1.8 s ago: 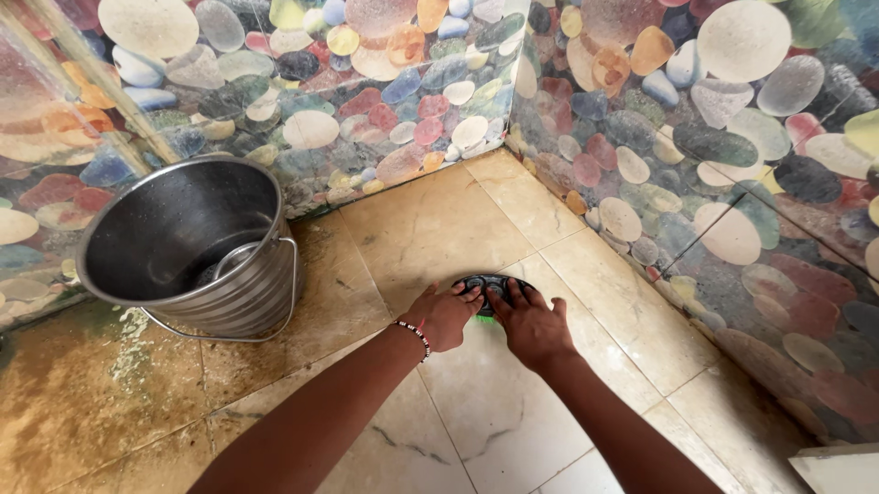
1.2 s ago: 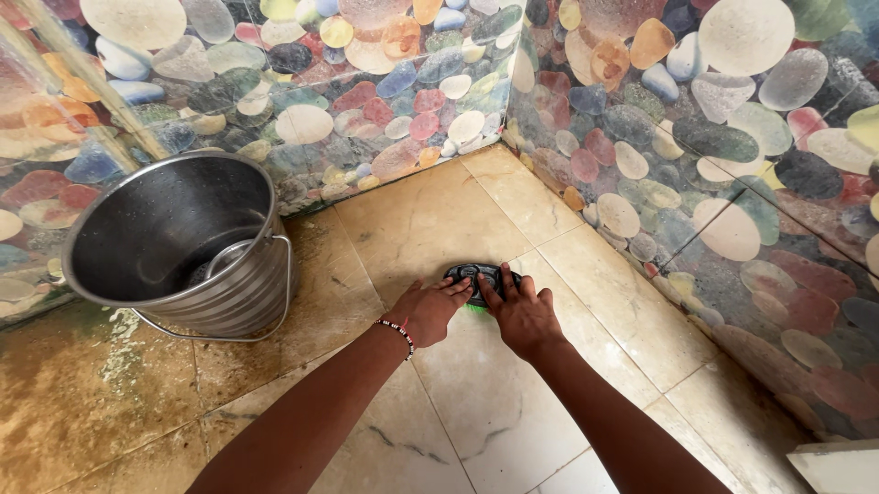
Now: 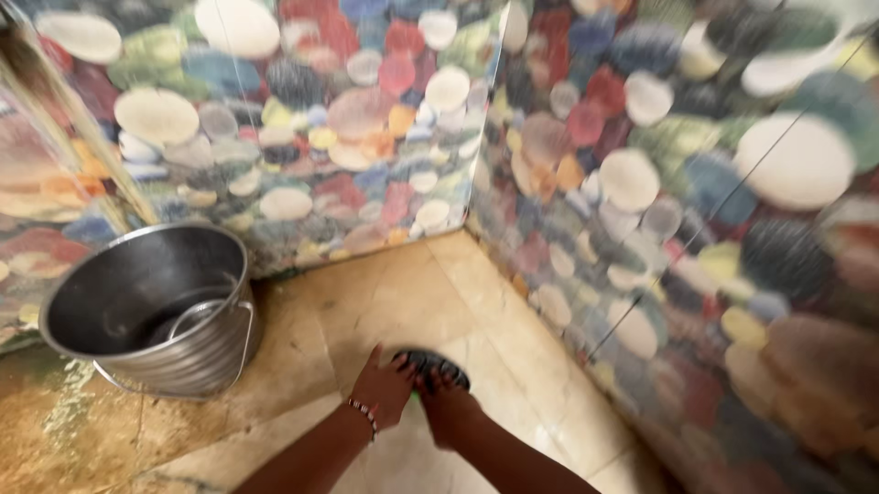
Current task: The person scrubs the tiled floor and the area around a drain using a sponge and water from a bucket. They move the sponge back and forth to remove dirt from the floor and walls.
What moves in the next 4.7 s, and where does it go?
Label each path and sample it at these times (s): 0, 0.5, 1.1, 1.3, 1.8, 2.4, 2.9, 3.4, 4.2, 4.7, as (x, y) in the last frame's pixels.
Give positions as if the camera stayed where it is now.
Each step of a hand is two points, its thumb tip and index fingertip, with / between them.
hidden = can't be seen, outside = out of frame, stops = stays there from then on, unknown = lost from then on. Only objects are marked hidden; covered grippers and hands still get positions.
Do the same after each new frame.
black scrub brush with green bristles: (431, 370) (435, 364) (439, 354) (438, 337) (446, 302) (423, 312) (417, 326) (430, 324) (470, 319) (478, 322)
left hand: (399, 396)/(414, 374) (401, 404)/(406, 376) (399, 397)/(419, 354) (401, 385)/(424, 340) (420, 345)/(434, 305) (391, 325)/(415, 300) (392, 325)/(417, 299) (399, 333)/(423, 302) (419, 342)/(444, 313) (427, 343)/(453, 316)
right hand: (442, 424)/(425, 376) (429, 421)/(423, 366) (426, 414)/(427, 360) (425, 397)/(430, 349) (425, 352)/(439, 311) (410, 358)/(413, 322) (400, 382)/(401, 343) (397, 385)/(410, 336) (430, 364)/(455, 322) (438, 367)/(464, 327)

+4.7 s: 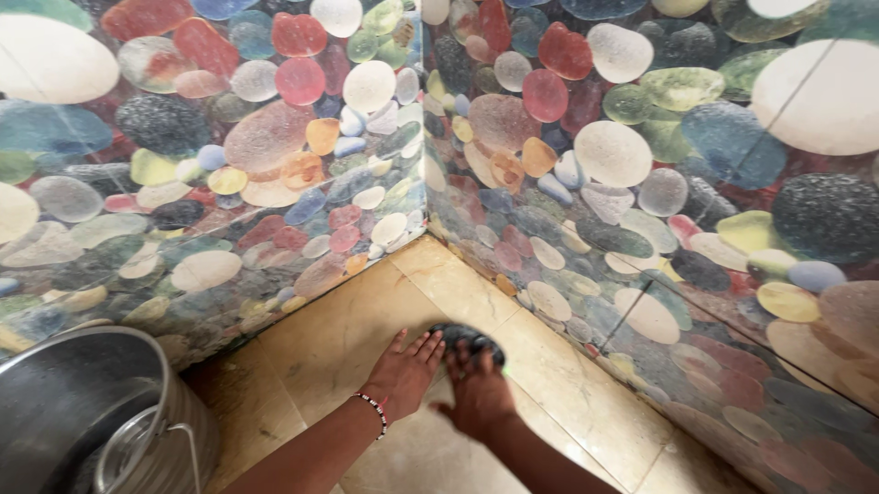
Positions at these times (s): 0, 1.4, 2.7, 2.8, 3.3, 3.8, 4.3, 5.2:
black scrub brush with green bristles: (467, 344) (442, 336) (451, 324) (448, 325) (426, 335) (430, 318) (428, 329) (481, 351)
left hand: (416, 382)/(438, 343) (401, 377)/(419, 334) (400, 377)/(421, 334) (406, 379)/(422, 333) (415, 392)/(416, 333) (389, 365)/(405, 322) (398, 365)/(407, 317) (433, 360)/(451, 316)
right hand: (434, 408)/(452, 353) (429, 397)/(431, 346) (432, 375)/(441, 329) (424, 379)/(438, 330) (407, 401)/(418, 346) (415, 376)/(424, 323) (418, 392)/(417, 345) (449, 415)/(469, 355)

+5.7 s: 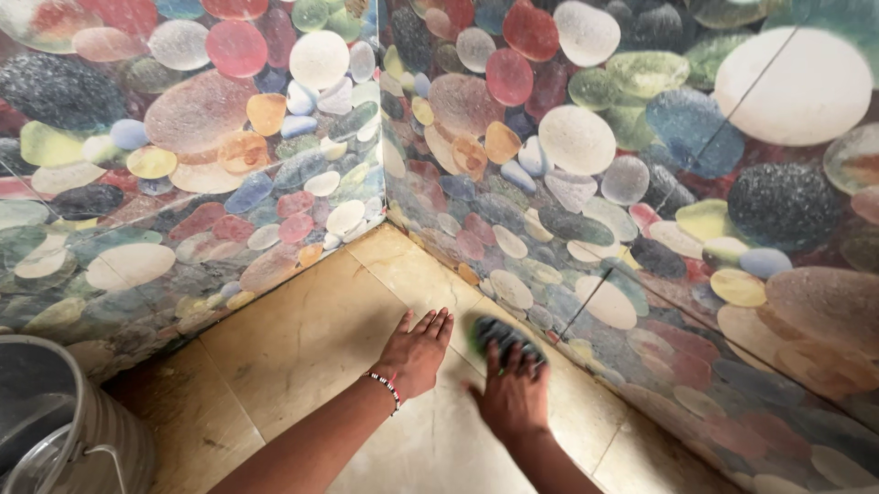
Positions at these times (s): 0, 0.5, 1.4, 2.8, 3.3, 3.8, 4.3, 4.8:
black scrub brush with green bristles: (508, 346) (543, 357) (493, 356) (534, 351) (516, 348) (495, 351) (498, 348) (480, 356)
left hand: (425, 359)/(447, 315) (442, 357)/(463, 314) (440, 361)/(462, 317) (452, 364)/(475, 318) (447, 359)/(472, 316) (446, 360)/(470, 316) (442, 364)/(466, 317) (440, 356)/(464, 310)
right hand: (465, 383)/(496, 341) (493, 389)/(529, 351) (471, 398)/(472, 362) (497, 381)/(514, 347) (497, 394)/(504, 352) (470, 408)/(477, 358) (470, 390)/(479, 350) (433, 411)/(453, 365)

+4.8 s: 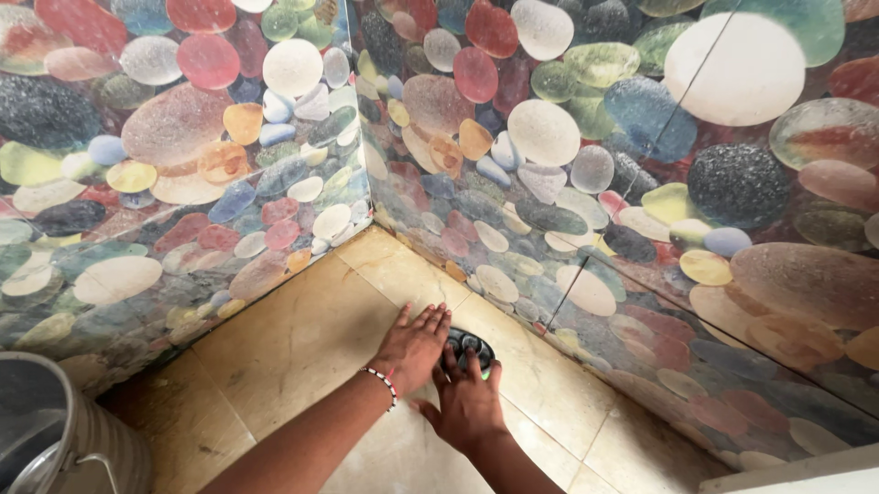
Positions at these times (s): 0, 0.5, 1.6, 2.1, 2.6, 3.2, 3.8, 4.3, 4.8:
black scrub brush with green bristles: (464, 351) (496, 358) (478, 336) (479, 333) (477, 330) (522, 353) (487, 346) (478, 346) (491, 350)
left hand: (425, 353)/(447, 306) (416, 351)/(439, 310) (438, 373)/(444, 314) (430, 367)/(445, 312) (424, 364)/(442, 313) (411, 356)/(435, 315) (432, 374)/(447, 319) (430, 365)/(447, 317) (430, 362)/(452, 320)
right hand: (420, 407)/(438, 362) (444, 397)/(478, 353) (441, 377)/(458, 334) (440, 377)/(461, 332) (438, 373)/(459, 329) (471, 383)/(505, 346) (446, 391)/(468, 346) (452, 390)/(465, 346) (456, 402)/(474, 355)

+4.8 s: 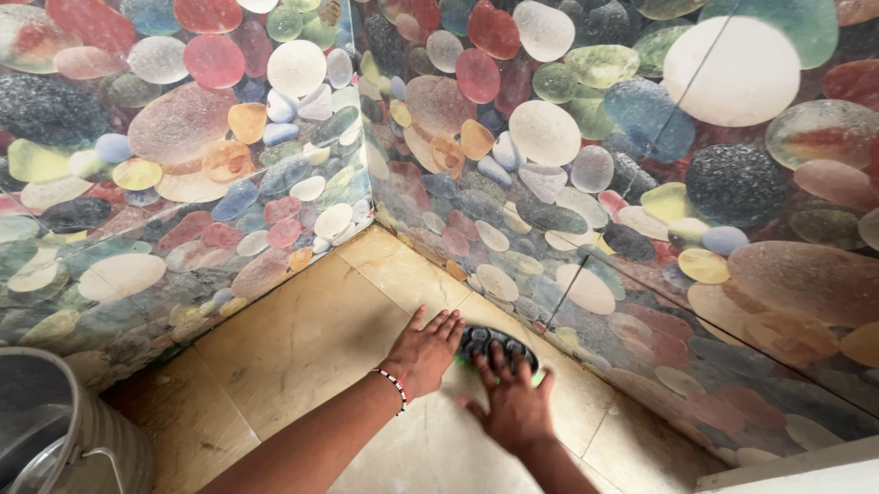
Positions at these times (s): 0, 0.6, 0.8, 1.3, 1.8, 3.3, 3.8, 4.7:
black scrub brush with green bristles: (497, 350) (502, 338) (473, 354) (497, 358) (459, 326) (328, 462) outside outside
left hand: (436, 361)/(458, 320) (459, 383)/(467, 323) (437, 365)/(459, 324) (440, 361)/(465, 329) (435, 375)/(448, 325) outside/(322, 490) outside outside
right hand: (462, 401)/(480, 355) (459, 380)/(483, 338) (432, 422)/(450, 365) (438, 415)/(477, 358) (439, 400)/(449, 336) outside/(318, 489) outside outside

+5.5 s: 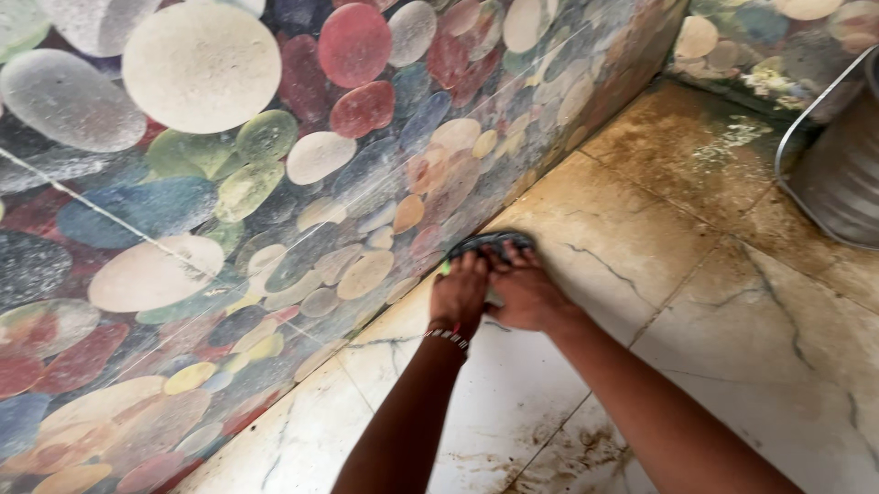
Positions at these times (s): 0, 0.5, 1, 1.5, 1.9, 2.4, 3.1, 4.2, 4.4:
black scrub brush with green bristles: (490, 251) (453, 275) (475, 270) (494, 295) (397, 372) (400, 359) (298, 400) (324, 380) (323, 374)
left hand: (480, 298)/(478, 262) (358, 305)/(389, 268) (343, 348)/(387, 327) (393, 317)/(416, 305) (388, 332)/(433, 303) (420, 400)/(415, 349) (295, 468)/(300, 405) (295, 415)/(300, 406) (297, 424)/(299, 409)
right hand: (483, 310)/(484, 256) (443, 327)/(435, 279) (481, 295)/(458, 274) (501, 314)/(475, 295) (396, 407)/(380, 382) (425, 429)/(413, 383) (323, 444)/(292, 402) (314, 425)/(320, 379) (316, 405)/(326, 360)

